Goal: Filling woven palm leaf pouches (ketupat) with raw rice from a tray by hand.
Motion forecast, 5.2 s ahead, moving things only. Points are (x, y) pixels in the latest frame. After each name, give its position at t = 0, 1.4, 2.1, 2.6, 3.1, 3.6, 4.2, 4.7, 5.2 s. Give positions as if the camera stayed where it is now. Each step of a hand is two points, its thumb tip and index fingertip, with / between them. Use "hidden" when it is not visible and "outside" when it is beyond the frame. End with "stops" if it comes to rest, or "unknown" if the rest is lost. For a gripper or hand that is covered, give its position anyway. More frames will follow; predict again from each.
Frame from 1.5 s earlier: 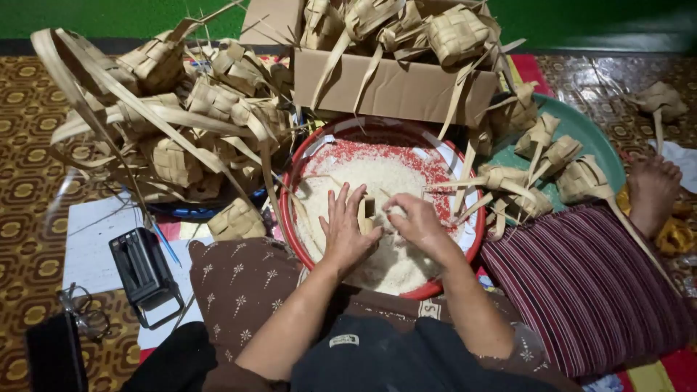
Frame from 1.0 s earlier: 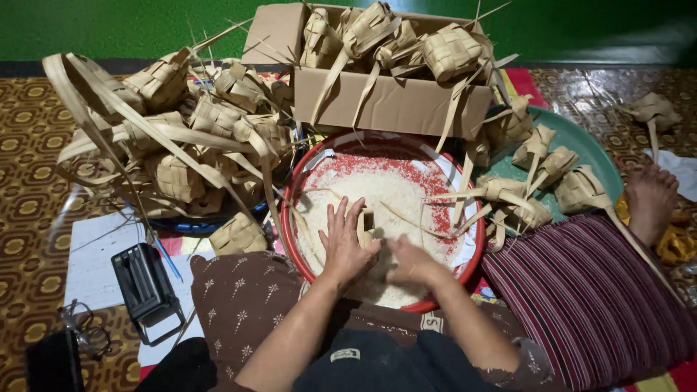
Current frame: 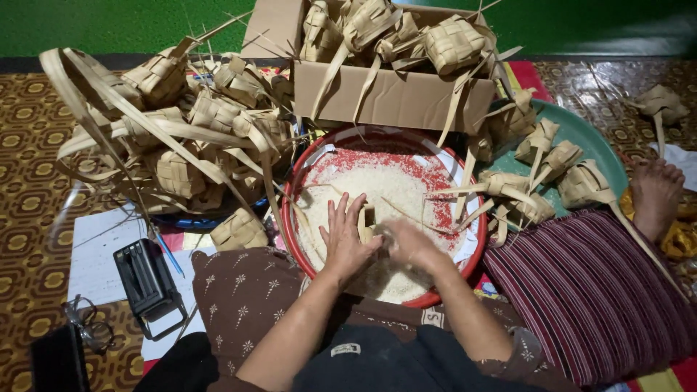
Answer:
right hand: (386, 260)/(375, 232) (386, 265)/(373, 253) (363, 281)/(370, 251) (386, 226)/(379, 219) (371, 287)/(372, 250) (387, 224)/(380, 218) (382, 280)/(386, 277) (383, 217)/(376, 207) (372, 286)/(380, 273)

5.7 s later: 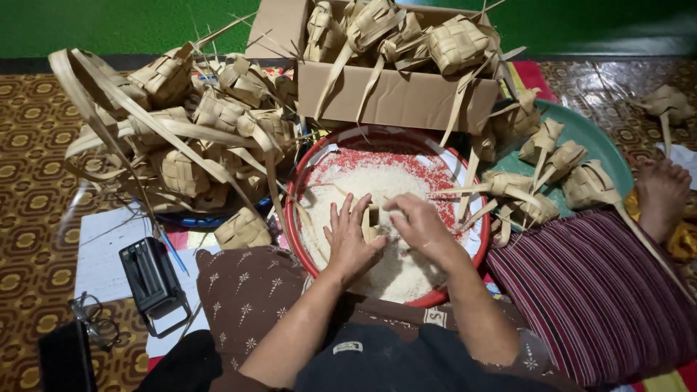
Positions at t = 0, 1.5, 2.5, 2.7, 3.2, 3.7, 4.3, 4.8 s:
right hand: (393, 222)/(384, 215) (390, 249)/(383, 218) (391, 227)/(388, 214) (369, 281)/(367, 247) (397, 220)/(388, 215) (386, 271)/(383, 240) (391, 219)/(382, 214) (383, 289)/(388, 251)

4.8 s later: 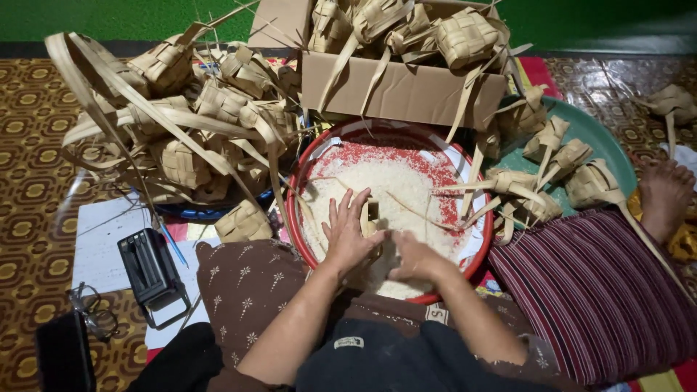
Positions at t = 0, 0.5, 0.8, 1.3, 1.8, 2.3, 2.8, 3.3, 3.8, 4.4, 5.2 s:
right hand: (383, 285)/(388, 247) (397, 219)/(387, 212) (396, 200)/(385, 193) (390, 265)/(378, 252) (393, 200)/(382, 195) (376, 278)/(377, 267) (392, 207)/(379, 203) (378, 260)/(370, 246) (394, 217)/(383, 211) (375, 272)/(375, 267) (394, 196)/(385, 189)

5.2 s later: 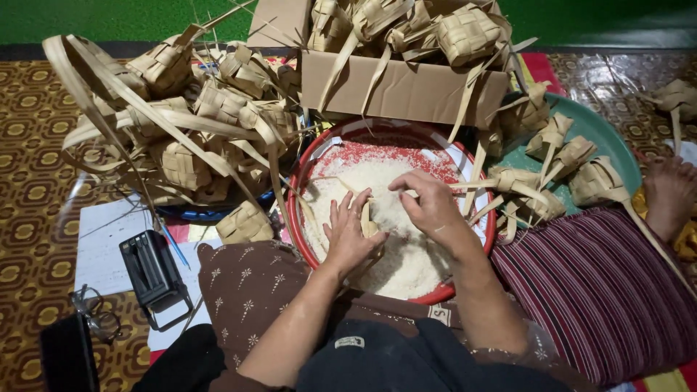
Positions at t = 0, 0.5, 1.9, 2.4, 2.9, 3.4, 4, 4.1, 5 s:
right hand: (397, 196)/(388, 189) (387, 270)/(385, 260) (395, 221)/(385, 213) (392, 239)/(390, 219) (397, 238)/(381, 229) (402, 237)/(399, 222) (398, 241)/(388, 231) (398, 225)/(389, 216) (391, 247)/(387, 241)

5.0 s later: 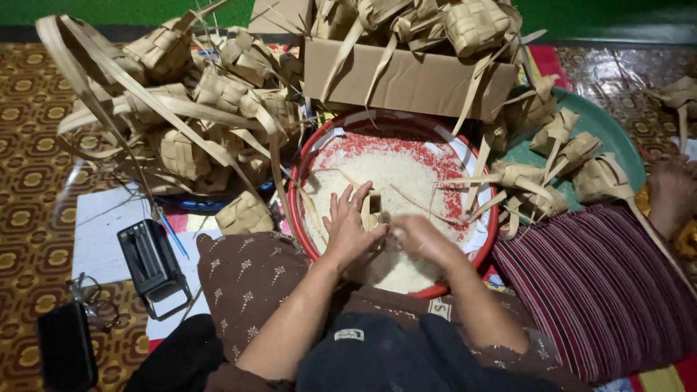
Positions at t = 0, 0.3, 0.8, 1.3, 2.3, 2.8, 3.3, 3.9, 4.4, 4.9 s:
right hand: (391, 241)/(386, 234) (394, 197)/(386, 192) (377, 279)/(387, 269) (399, 208)/(388, 203) (399, 229)/(387, 221) (406, 208)/(405, 200) (400, 258)/(391, 250) (395, 221)/(393, 209) (394, 248)/(385, 241) (400, 192)/(391, 188)

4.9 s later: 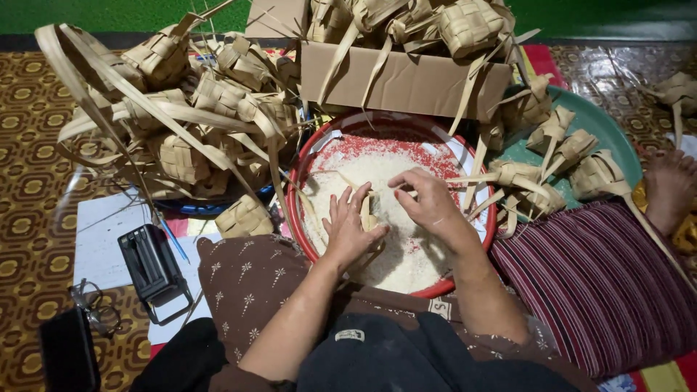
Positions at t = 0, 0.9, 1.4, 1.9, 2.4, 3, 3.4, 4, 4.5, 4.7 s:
right hand: (397, 192)/(389, 188) (388, 205)/(380, 196) (392, 224)/(377, 177) (394, 229)/(384, 219) (388, 190)/(378, 180) (376, 215)/(371, 209) (399, 206)/(387, 198) (403, 259)/(394, 235) (405, 211)/(393, 202) (398, 186)/(388, 179)

